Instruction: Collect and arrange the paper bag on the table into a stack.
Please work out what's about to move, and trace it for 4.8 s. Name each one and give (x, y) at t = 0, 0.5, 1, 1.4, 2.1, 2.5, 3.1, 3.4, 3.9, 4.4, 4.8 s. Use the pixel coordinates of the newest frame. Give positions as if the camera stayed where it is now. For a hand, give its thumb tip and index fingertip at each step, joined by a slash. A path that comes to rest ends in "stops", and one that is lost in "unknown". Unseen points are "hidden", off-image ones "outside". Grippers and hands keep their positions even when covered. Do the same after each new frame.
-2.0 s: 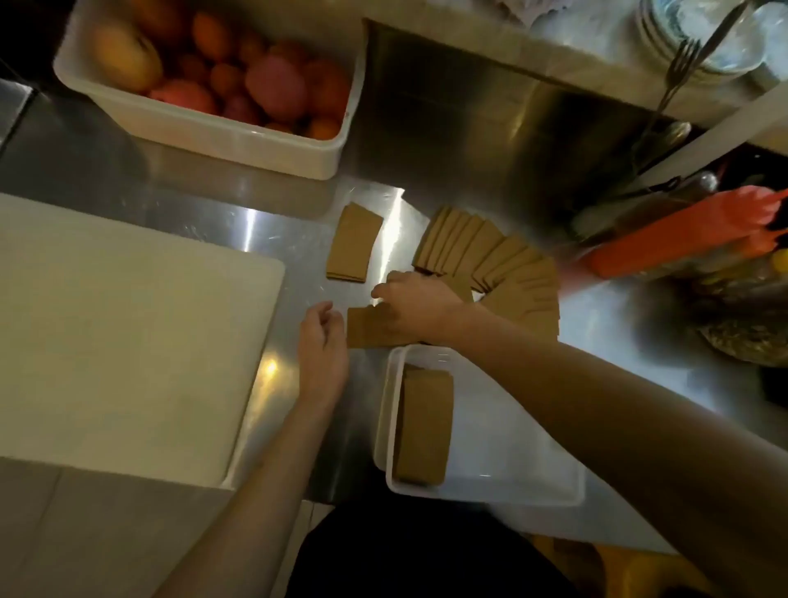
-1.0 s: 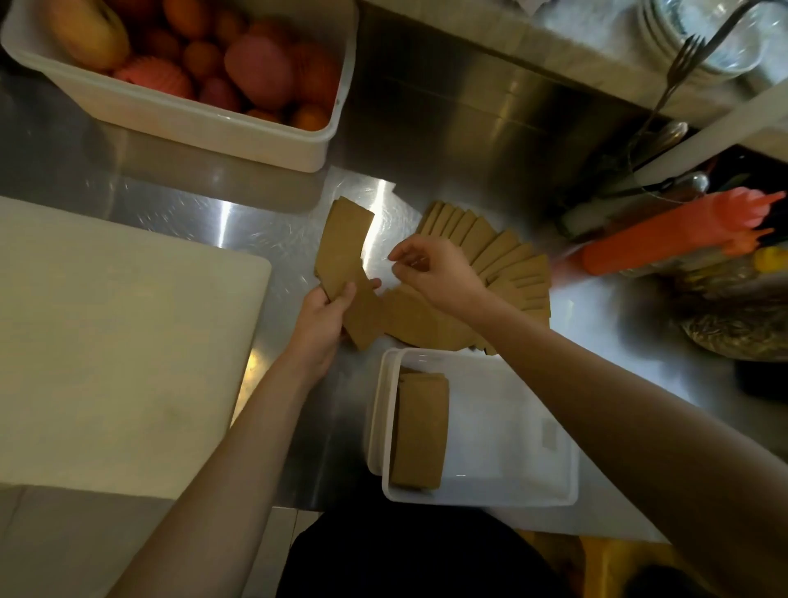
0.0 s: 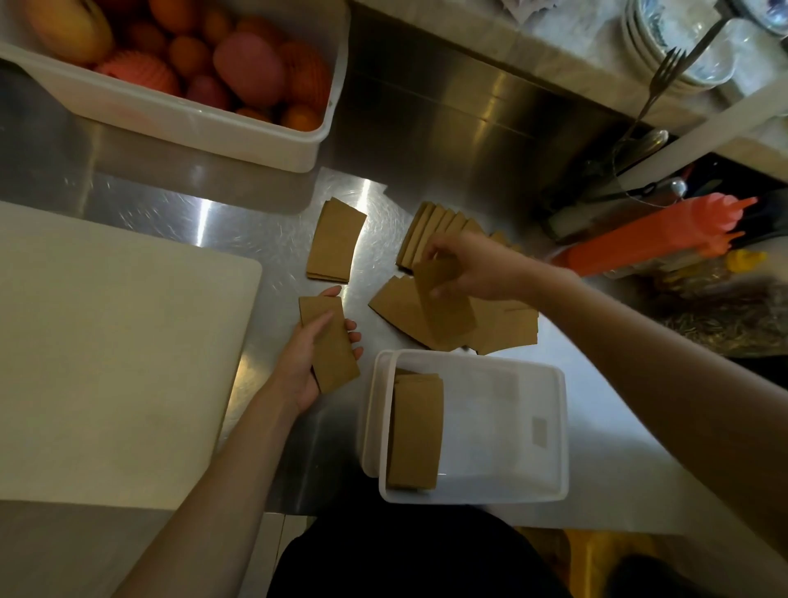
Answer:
stack of brown paper sleeves: (329, 343) (331, 342) (333, 342) (348, 329) (375, 313) (353, 314) (343, 335) (345, 333) (346, 336) (370, 312) (374, 321)
brown paper sleeves: (445, 300) (419, 311) (432, 311) (459, 279) (395, 309) hidden hidden hidden hidden hidden hidden
brown paper sleeves: hidden hidden hidden hidden hidden (422, 316) (427, 316) (448, 313) (443, 315) (453, 277) (429, 311)
left hand: (338, 311)/(341, 292) (340, 310)/(344, 291) (344, 312)/(346, 292) (356, 290)/(368, 280) (382, 264)/(404, 270) (345, 269)/(365, 272) (339, 285)/(360, 287) (342, 283)/(364, 286) (343, 287)/(365, 287) (370, 262)/(385, 261) (442, 228)/(462, 218)
right hand: (430, 292)/(422, 264) (416, 305)/(384, 270) (424, 305)/(413, 276) (465, 265)/(463, 239) (393, 285)/(393, 245) (418, 299)/(402, 261) (416, 305)/(408, 283) (443, 307)/(424, 266) (433, 300)/(422, 273) (465, 255)/(462, 239) (448, 291)/(446, 274)

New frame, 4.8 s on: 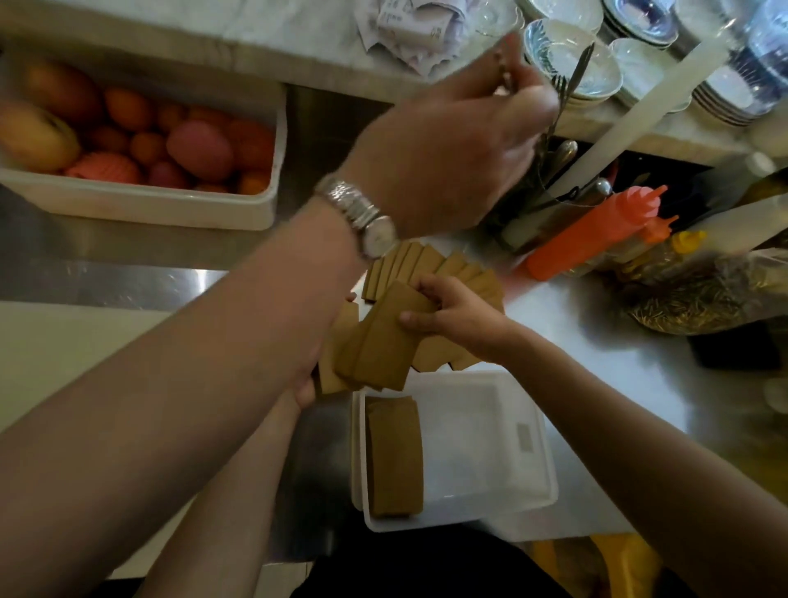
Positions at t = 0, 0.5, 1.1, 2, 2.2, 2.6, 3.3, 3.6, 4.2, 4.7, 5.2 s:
stack of brown paper sleeves: (335, 354) (382, 394) (427, 428) (366, 431) (367, 425) (363, 415) (365, 408) (375, 392) (438, 384) (462, 389) (478, 385)
brown paper sleeves: (388, 337) (406, 383) hidden hidden hidden hidden hidden hidden hidden hidden hidden
brown paper sleeves: hidden hidden hidden (416, 338) (433, 328) (428, 332) (438, 336) (454, 319) (468, 374) (467, 381) hidden
left hand: (382, 258)/(402, 247) (391, 349)/(421, 359) (439, 384)/(440, 368) (354, 379)/(364, 360) (352, 373)/(365, 355) (346, 362)/(361, 347) (355, 358)/(367, 340) (366, 341)/(377, 324) (450, 331)/(460, 337) (478, 351)/(488, 364) (493, 343)/(482, 331)
right hand: (401, 314)/(399, 300) (410, 360)/(403, 323) (449, 361)/(444, 334) (392, 331)/(376, 304) (415, 311)/(410, 289) (424, 325)/(408, 300) (427, 324)/(410, 298) (451, 298)/(447, 290) (476, 337)/(473, 315) (493, 338)/(500, 308) (502, 355)/(517, 348)

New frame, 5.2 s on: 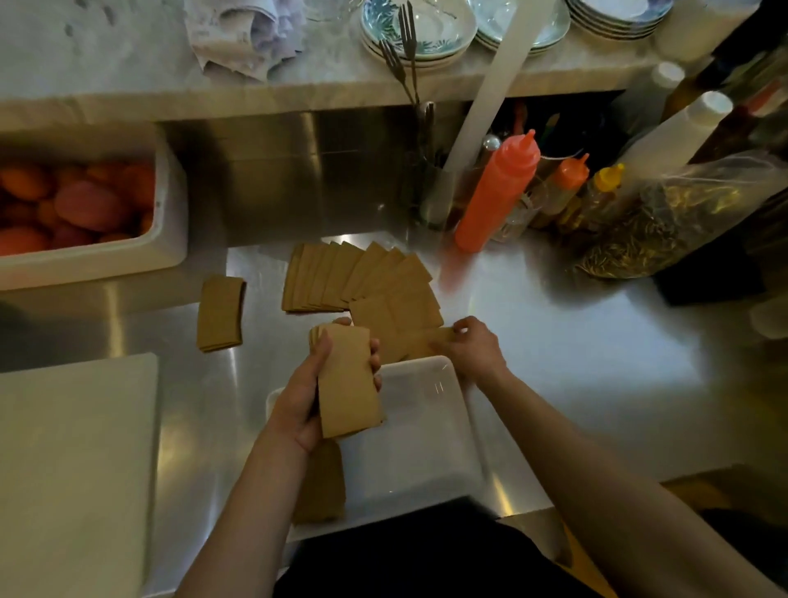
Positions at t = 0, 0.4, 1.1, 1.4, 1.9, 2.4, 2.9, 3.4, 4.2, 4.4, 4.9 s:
stack of brown paper sleeves: (346, 380) (350, 386) (346, 410) (363, 406) (364, 409) (362, 413) (355, 411) (358, 385) (366, 387) (366, 378) (350, 357)
brown paper sleeves: (419, 344) (418, 322) (401, 308) (432, 338) (425, 343) (421, 329) (426, 327) (445, 303) (375, 379) hidden hidden
left hand: (342, 337)/(359, 323) (341, 340)/(352, 324) (337, 365)/(345, 345) (356, 362)/(364, 342) (362, 366)/(367, 343) (363, 370)/(366, 343) (355, 367)/(359, 341) (347, 336)/(363, 324) (373, 357)/(408, 362) (360, 343)/(399, 342) (326, 303)/(366, 309)
right hand: (429, 338)/(454, 328) (411, 327)/(423, 294) (414, 289)/(424, 271) (445, 337)/(462, 323) (429, 353)/(453, 338) (433, 333)/(447, 306) (443, 330)/(449, 308) (466, 302)/(466, 272) (378, 366)/(372, 305) (407, 308)/(414, 280) (401, 300)/(438, 284)

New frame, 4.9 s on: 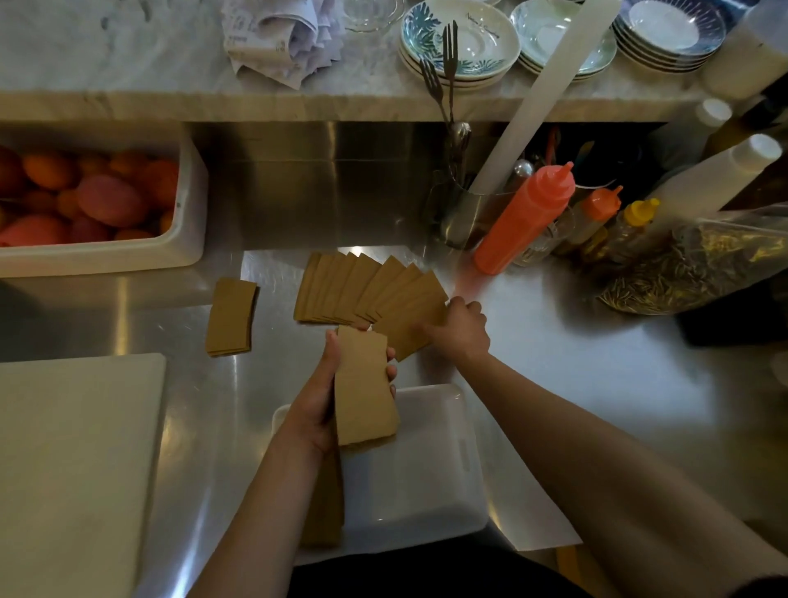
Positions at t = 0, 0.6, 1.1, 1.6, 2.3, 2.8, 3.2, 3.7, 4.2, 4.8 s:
stack of brown paper sleeves: (364, 386) (359, 378) (344, 386) (338, 400) (346, 430) (370, 447) (399, 437) (403, 442) (401, 425) (397, 427)
brown paper sleeves: (411, 327) (420, 322) (405, 317) (421, 331) (369, 427) (376, 443) hidden hidden hidden hidden
brown paper sleeves: hidden hidden hidden hidden hidden hidden (437, 319) (414, 302) (408, 303) (396, 302)
left hand: (345, 330)/(383, 335) (332, 320)/(367, 325) (318, 326)/(351, 332) (311, 343)/(360, 349) (322, 369)/(382, 374) (344, 386)/(388, 386) (352, 393)/(388, 367) (350, 409)/(368, 370) (346, 391)/(364, 358) (343, 394)/(355, 361)
right hand: (411, 321)/(450, 306) (416, 316)/(449, 294) (409, 317)/(435, 299) (433, 318)/(439, 299) (356, 397)/(352, 336) (368, 407)/(372, 356) (461, 335)/(468, 309) (441, 291)/(445, 284) (415, 298)/(432, 277) (401, 301)/(421, 269)

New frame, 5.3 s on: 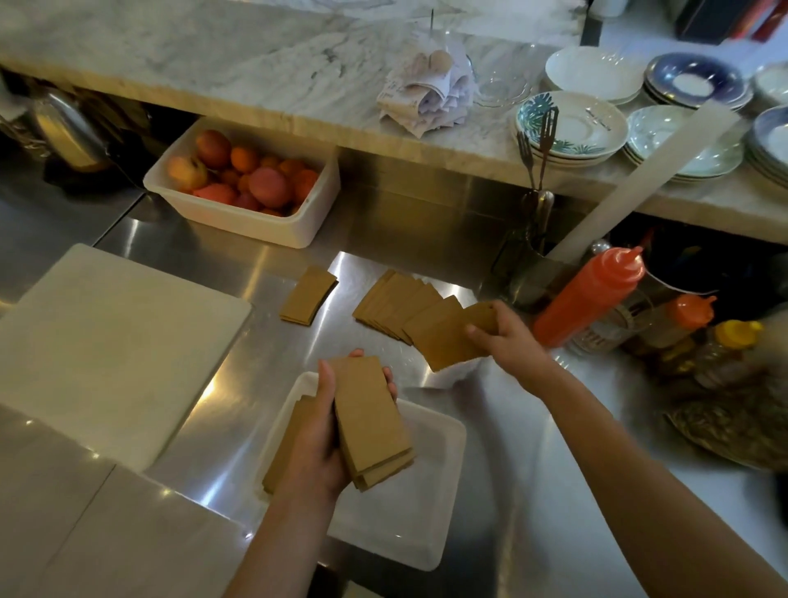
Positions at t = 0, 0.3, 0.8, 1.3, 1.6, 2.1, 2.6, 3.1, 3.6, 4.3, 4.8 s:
stack of brown paper sleeves: (371, 419) (353, 425) (329, 435) (288, 434) (244, 438) (219, 426) (268, 395) (281, 389) (258, 382) (261, 376) (259, 372)
brown paper sleeves: (457, 337) (448, 355) (340, 413) (287, 422) (247, 424) hidden hidden hidden hidden hidden hidden
brown paper sleeves: hidden hidden hidden hidden (330, 349) (390, 332) (423, 323) (429, 326) (407, 320) (392, 314) (252, 342)
left hand: (338, 362)/(369, 353) (331, 369)/(365, 357) (306, 379)/(366, 387) (245, 373)/(323, 377) (205, 381)/(297, 385) (171, 370)/(263, 358) (231, 340)/(290, 334) (245, 336)/(295, 330) (226, 329)/(280, 325) (222, 322)/(286, 323) (219, 321)/(304, 318)
right hand: (465, 325)/(473, 307) (449, 342)/(450, 317) (319, 389)/(320, 339) (247, 389)/(257, 350) (222, 392)/(239, 383) (352, 339)/(356, 335) (430, 319)/(446, 313) (428, 325)/(471, 303) (413, 317)/(441, 304) (405, 306)/(421, 288) (278, 326)/(282, 298)

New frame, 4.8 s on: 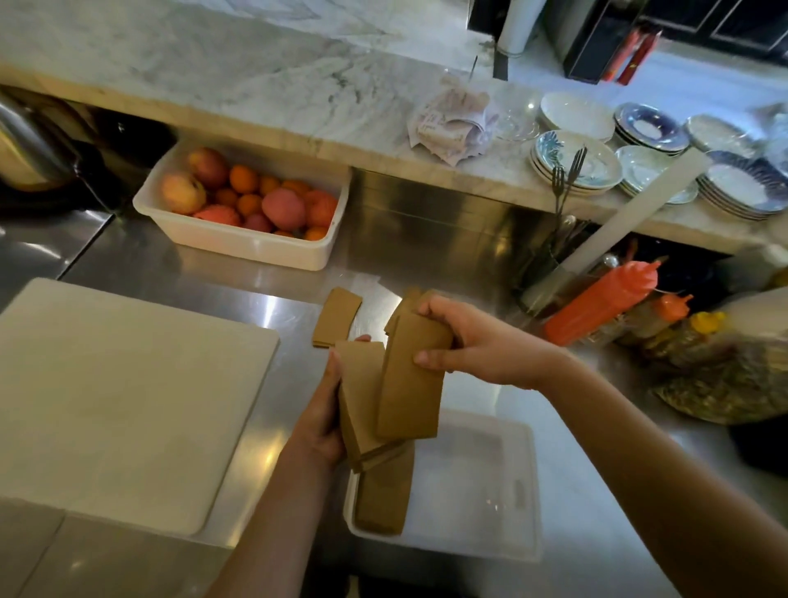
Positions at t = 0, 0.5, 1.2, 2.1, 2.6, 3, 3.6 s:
stack of brown paper sleeves: (368, 402) (364, 401) (339, 393) (347, 375) (347, 378) (336, 382) (338, 374)
brown paper sleeves: (414, 374) (363, 390) hidden hidden hidden hidden hidden
brown paper sleeves: hidden hidden (408, 320) (440, 328) (433, 323) (436, 330) (435, 317)
left hand: (349, 356)/(381, 343) (331, 357)/(380, 351) (304, 345)/(369, 354) (325, 330)/(374, 343) (319, 333)/(364, 341) (308, 332)/(353, 346) (296, 338)/(354, 342)
right hand: (412, 355)/(407, 326) (355, 359)/(350, 314) (410, 310)/(421, 292) (441, 325)/(467, 310) (438, 314)/(460, 303) (443, 322)/(460, 314) (443, 300)/(446, 285)

